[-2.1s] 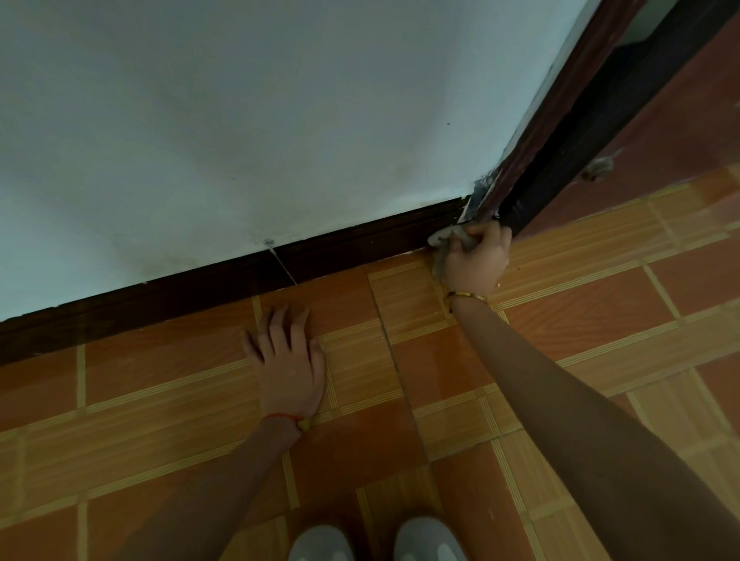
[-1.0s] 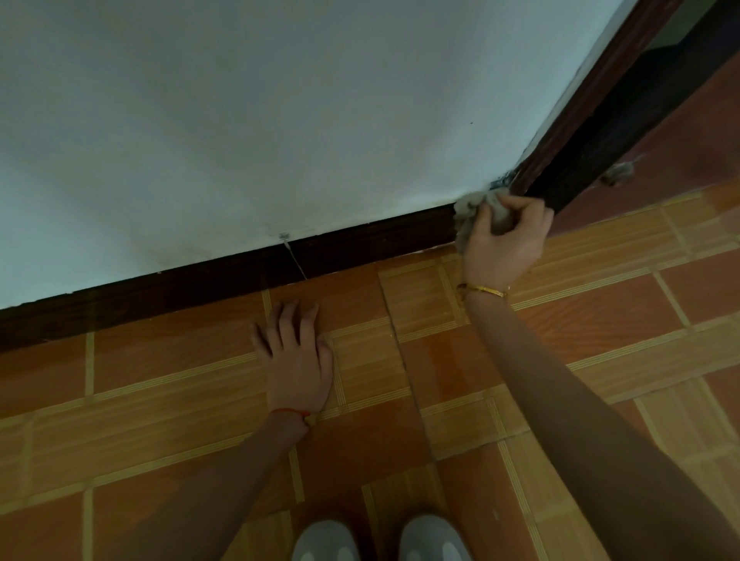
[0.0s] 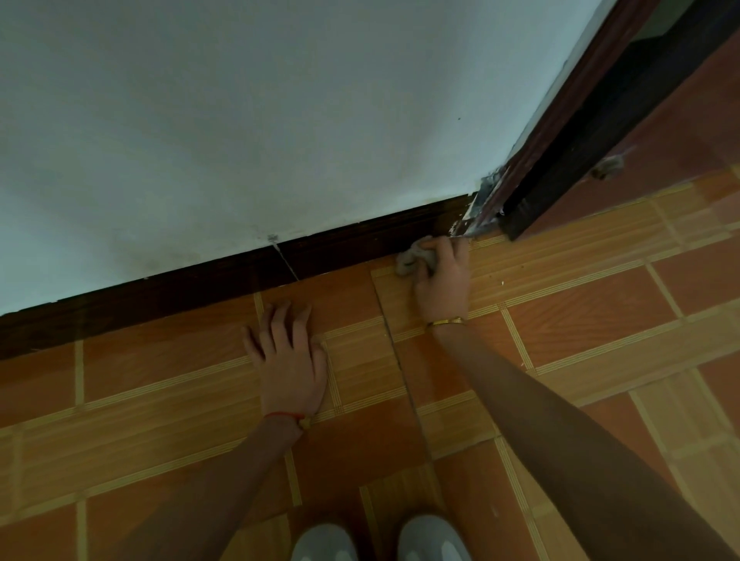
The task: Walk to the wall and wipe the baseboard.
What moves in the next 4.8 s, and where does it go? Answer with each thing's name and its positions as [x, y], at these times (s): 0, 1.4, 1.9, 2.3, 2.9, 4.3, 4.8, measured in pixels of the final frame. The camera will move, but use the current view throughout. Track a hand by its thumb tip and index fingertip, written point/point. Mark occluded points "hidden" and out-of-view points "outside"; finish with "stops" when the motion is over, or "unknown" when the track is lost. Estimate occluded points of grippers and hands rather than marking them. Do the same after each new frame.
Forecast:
crumpled gray cloth: [415, 258] [436, 240] [440, 223] [460, 216] [449, 223] [467, 236] [444, 252]
right hand: [425, 264]/[427, 244] [441, 236]/[455, 229] [447, 218]/[461, 216] [468, 212]/[481, 208] [454, 220]/[466, 215] [478, 236]/[489, 225] [458, 259]/[454, 239]

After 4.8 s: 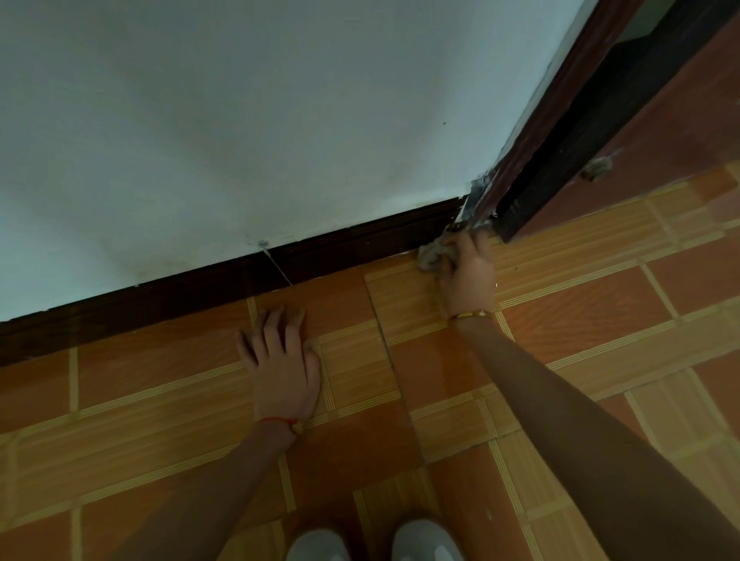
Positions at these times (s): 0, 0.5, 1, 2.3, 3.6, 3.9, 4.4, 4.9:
crumpled gray cloth: [437, 254] [415, 262] [367, 276] [281, 301] [342, 263] [365, 247] [445, 218] [457, 225]
left hand: [305, 344]/[296, 315] [306, 345]/[296, 315] [292, 353]/[285, 324] [223, 382]/[215, 351] [223, 383]/[214, 353] [255, 369]/[247, 340] [290, 352]/[281, 324] [291, 353]/[281, 323]
right hand: [451, 261]/[446, 242] [430, 272]/[424, 250] [382, 288]/[371, 268] [296, 312]/[285, 289] [346, 256]/[359, 245] [368, 239]/[382, 231] [454, 209]/[469, 203] [467, 218]/[483, 212]

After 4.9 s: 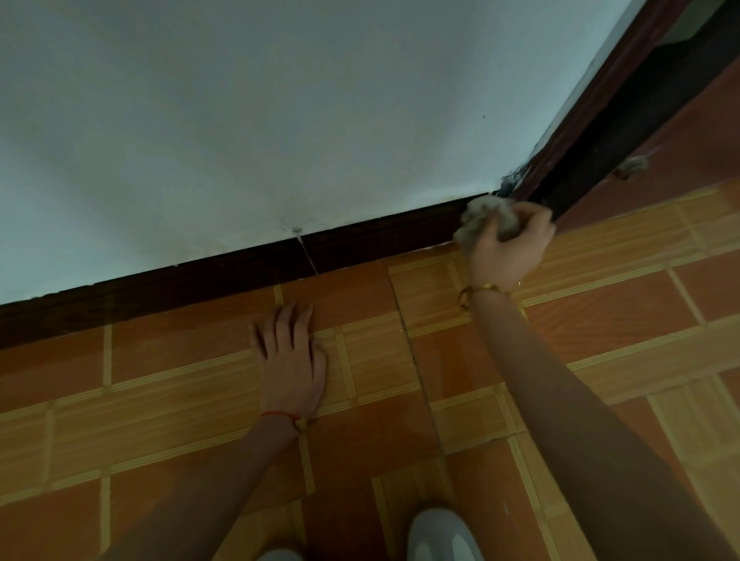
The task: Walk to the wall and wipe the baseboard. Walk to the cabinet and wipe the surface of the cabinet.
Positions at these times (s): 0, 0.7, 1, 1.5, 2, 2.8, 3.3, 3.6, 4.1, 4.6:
crumpled gray cloth: [484, 221] [430, 237] [352, 254] [359, 261] [298, 291] hidden hidden hidden hidden hidden
left hand: [315, 340]/[306, 311] [315, 340]/[305, 312] [312, 340]/[306, 312] [270, 364]/[264, 337] [257, 378]/[247, 348] unknown
right hand: [496, 214]/[512, 208] [434, 245]/[446, 233] [354, 259]/[365, 246] [358, 263]/[373, 254] [312, 298]/[305, 276] unknown

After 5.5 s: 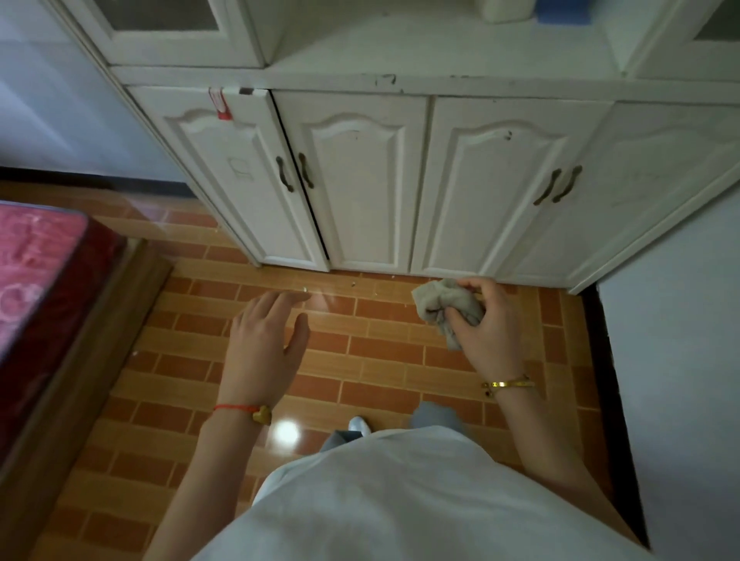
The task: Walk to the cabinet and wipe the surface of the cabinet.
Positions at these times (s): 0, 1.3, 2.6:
crumpled gray cloth: [446, 307] [364, 36] outside
left hand: [299, 316]/[304, 302] [297, 28]/[302, 30] [313, 49]/[316, 39]
right hand: [447, 307]/[457, 286] [366, 39]/[373, 16] outside

